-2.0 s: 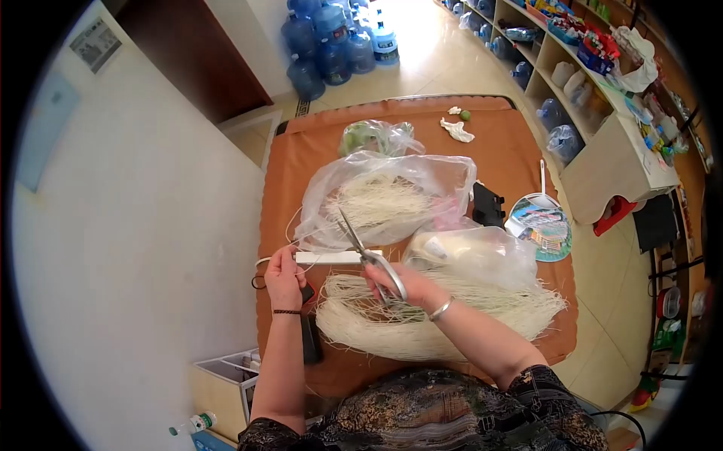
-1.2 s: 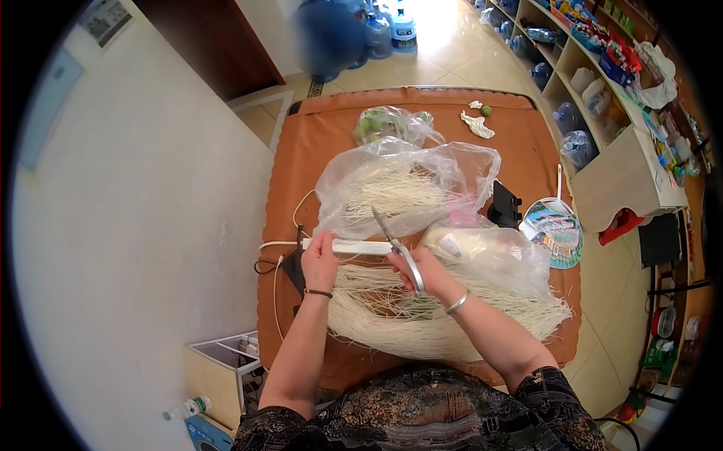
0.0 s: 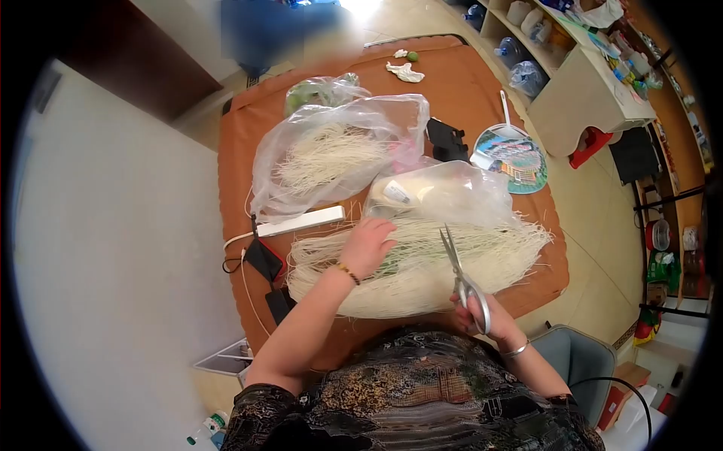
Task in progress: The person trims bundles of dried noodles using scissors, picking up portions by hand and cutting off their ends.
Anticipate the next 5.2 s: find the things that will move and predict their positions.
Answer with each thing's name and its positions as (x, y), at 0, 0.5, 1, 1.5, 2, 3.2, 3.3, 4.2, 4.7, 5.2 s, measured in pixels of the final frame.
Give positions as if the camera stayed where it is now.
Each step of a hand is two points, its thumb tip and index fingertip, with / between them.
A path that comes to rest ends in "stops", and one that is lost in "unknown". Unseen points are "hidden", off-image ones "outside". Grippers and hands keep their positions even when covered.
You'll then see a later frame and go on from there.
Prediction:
silver metal scissors: (462, 278) (486, 288) (470, 299) (487, 305) (455, 275) (430, 264) (421, 263) (385, 261) (380, 248) (348, 242)
handful of dried white noodles: (418, 238) (445, 237) (436, 223) (423, 231) (429, 226) (396, 192) (411, 204) (303, 155) (294, 158) (305, 167)
left hand: (393, 242)/(394, 230) (425, 252)/(420, 239) (414, 237)/(412, 227) (411, 246)/(408, 232) (408, 246)/(404, 233) (374, 231)/(366, 208) (391, 231)/(383, 205) (326, 170)/(327, 179) (317, 179)/(306, 193) (329, 191)/(321, 201)
right hand: (466, 300)/(453, 301) (483, 312)/(472, 309) (471, 316)/(465, 320) (487, 326)/(484, 327) (454, 282)/(448, 297) (426, 286)/(431, 296) (409, 277)/(415, 289) (381, 280)/(386, 292) (387, 291)/(408, 240) (362, 273)/(364, 222)

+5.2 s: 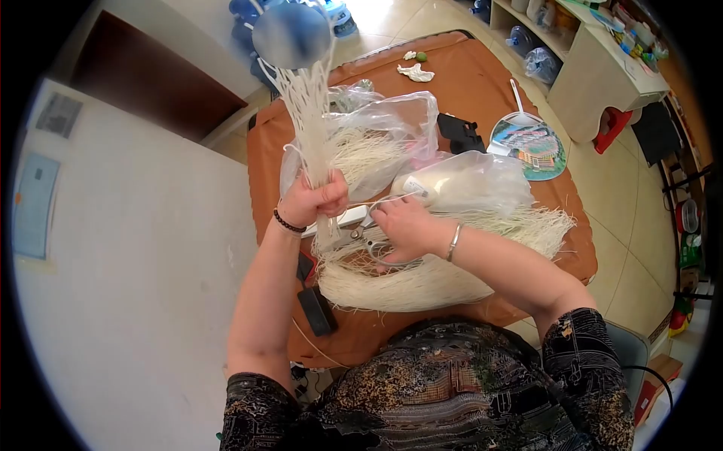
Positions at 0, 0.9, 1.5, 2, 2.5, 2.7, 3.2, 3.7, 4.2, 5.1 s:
silver metal scissors: (368, 236) (395, 240) (400, 242) (409, 243) (437, 221) (431, 267) (447, 283) (434, 280) (441, 295) (442, 292)
handful of dried white noodles: (317, 167) (303, 163) (291, 194) (290, 199) (311, 201) (350, 225) (380, 243) (395, 267) (409, 269) (416, 269)
left hand: (340, 186)/(335, 196) (314, 157)/(327, 178) (283, 176)/(300, 190) (284, 181)/(298, 191) (339, 218)/(338, 213) (366, 242)/(364, 226) (389, 261)/(390, 255) (398, 269)/(408, 268) (409, 284)/(416, 279) (420, 283)/(422, 292)
right hand: (382, 265)/(383, 217) (407, 257)/(416, 243) (409, 258)/(422, 237) (419, 261)/(433, 248) (441, 242)/(457, 238) (437, 292)/(431, 289) (441, 306)/(447, 288) (435, 303)/(441, 290) (438, 314)/(443, 298) (433, 306)/(449, 306)

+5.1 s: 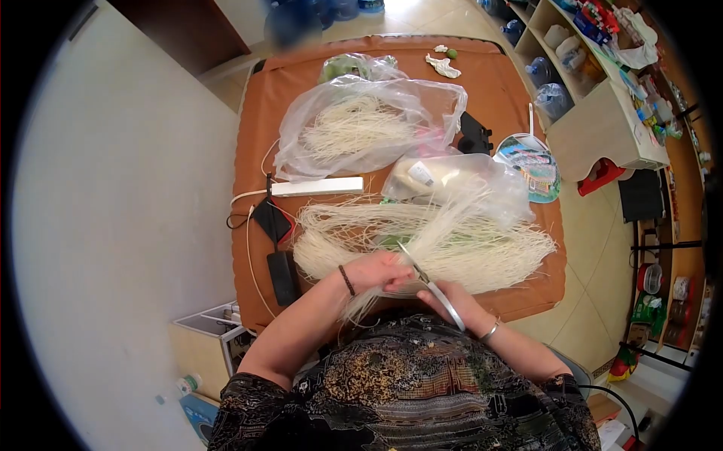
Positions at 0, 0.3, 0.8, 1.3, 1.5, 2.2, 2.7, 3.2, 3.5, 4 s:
left hand: (412, 270)/(411, 279) (409, 264)/(409, 271) (410, 269)/(410, 278) (410, 274)/(412, 282) (411, 276)/(412, 285) (411, 277)/(414, 284) (409, 278)/(409, 288) (408, 279)/(408, 287) stops

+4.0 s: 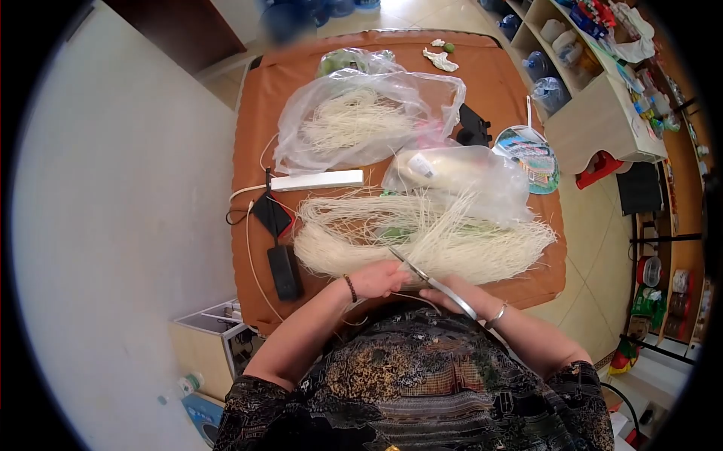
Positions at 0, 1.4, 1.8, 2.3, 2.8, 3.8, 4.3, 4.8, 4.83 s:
silver metal scissors: (430, 281) (458, 224) (438, 210) (422, 215) (454, 218) (454, 215) (454, 214) (461, 214) (463, 215)
handful of dried white noodles: (412, 259) (408, 226) (412, 220) (392, 215) (323, 186) (383, 114) (359, 121) stops
left hand: (409, 275)/(406, 283) (419, 190)/(411, 203) (430, 199)/(431, 207) (413, 227)/(416, 207) (329, 185)/(345, 157) (372, 123)/(381, 106) (314, 115)/(304, 102) (345, 138)/(341, 130) (343, 151)/(338, 146)
right hand: (421, 293)/(427, 294) (449, 240)/(455, 246) (431, 229)/(430, 235) (417, 244)/(410, 239) (444, 230)/(444, 236) (446, 229)/(439, 232) (446, 229)/(440, 232) (456, 227)/(445, 233) (457, 230)/(446, 235)

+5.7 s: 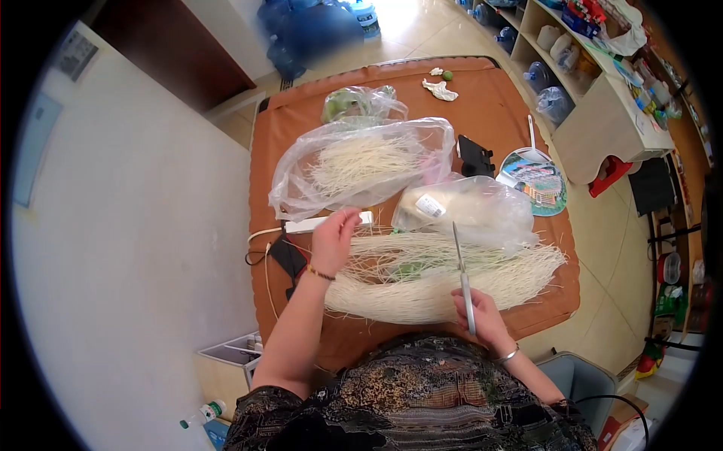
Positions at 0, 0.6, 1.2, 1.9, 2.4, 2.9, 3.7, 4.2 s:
silver metal scissors: (464, 278) (466, 280) (462, 277) (464, 280) (463, 281) (468, 285) (465, 298) (416, 304)
left hand: (355, 219)/(357, 213) (392, 241)/(395, 233) (399, 238)/(396, 236) (391, 247)/(393, 243) (358, 250)/(359, 253) (369, 253)/(366, 243) (311, 256)/(307, 263) (335, 247)/(331, 242)
right hand: (456, 299)/(451, 296) (458, 300)/(454, 298) (455, 298)/(451, 297) (456, 300)/(453, 299) (456, 302)/(454, 301) (459, 306)/(457, 302) (458, 314)/(460, 312) (420, 341)/(432, 316)

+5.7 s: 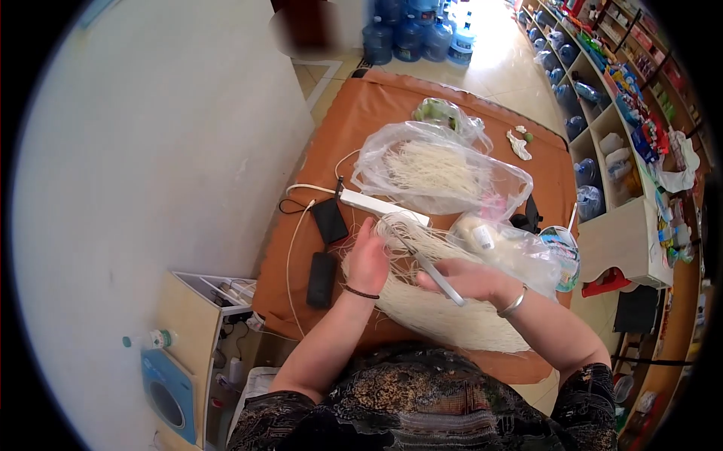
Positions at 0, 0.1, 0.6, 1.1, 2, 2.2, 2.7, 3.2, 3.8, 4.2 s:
silver metal scissors: (427, 266) (421, 257) (418, 247) (417, 247) (425, 255) (416, 240) (441, 275) (453, 296) (459, 314) (450, 307)
long bunch of dried white noodles: (435, 245) (435, 241) (434, 236) (436, 245) (438, 249) (437, 246) (437, 250) (434, 254) (444, 256) (455, 259)
left hand: (380, 237)/(373, 217) (387, 239)/(388, 213) (400, 239)/(404, 206) (412, 256)/(416, 240) (421, 235)/(423, 236) (419, 238)/(424, 233) (397, 237)/(406, 210) (391, 227)/(394, 220) (394, 218)/(400, 218) (404, 204)/(408, 214)
right hand: (416, 279)/(434, 290) (408, 267)/(429, 288) (432, 254)/(418, 276) (438, 243)/(420, 274) (410, 263)/(428, 280) (405, 249)/(425, 270) (433, 282)/(454, 297) (450, 299)/(449, 320) (459, 323)/(450, 337) (451, 314)/(437, 331)

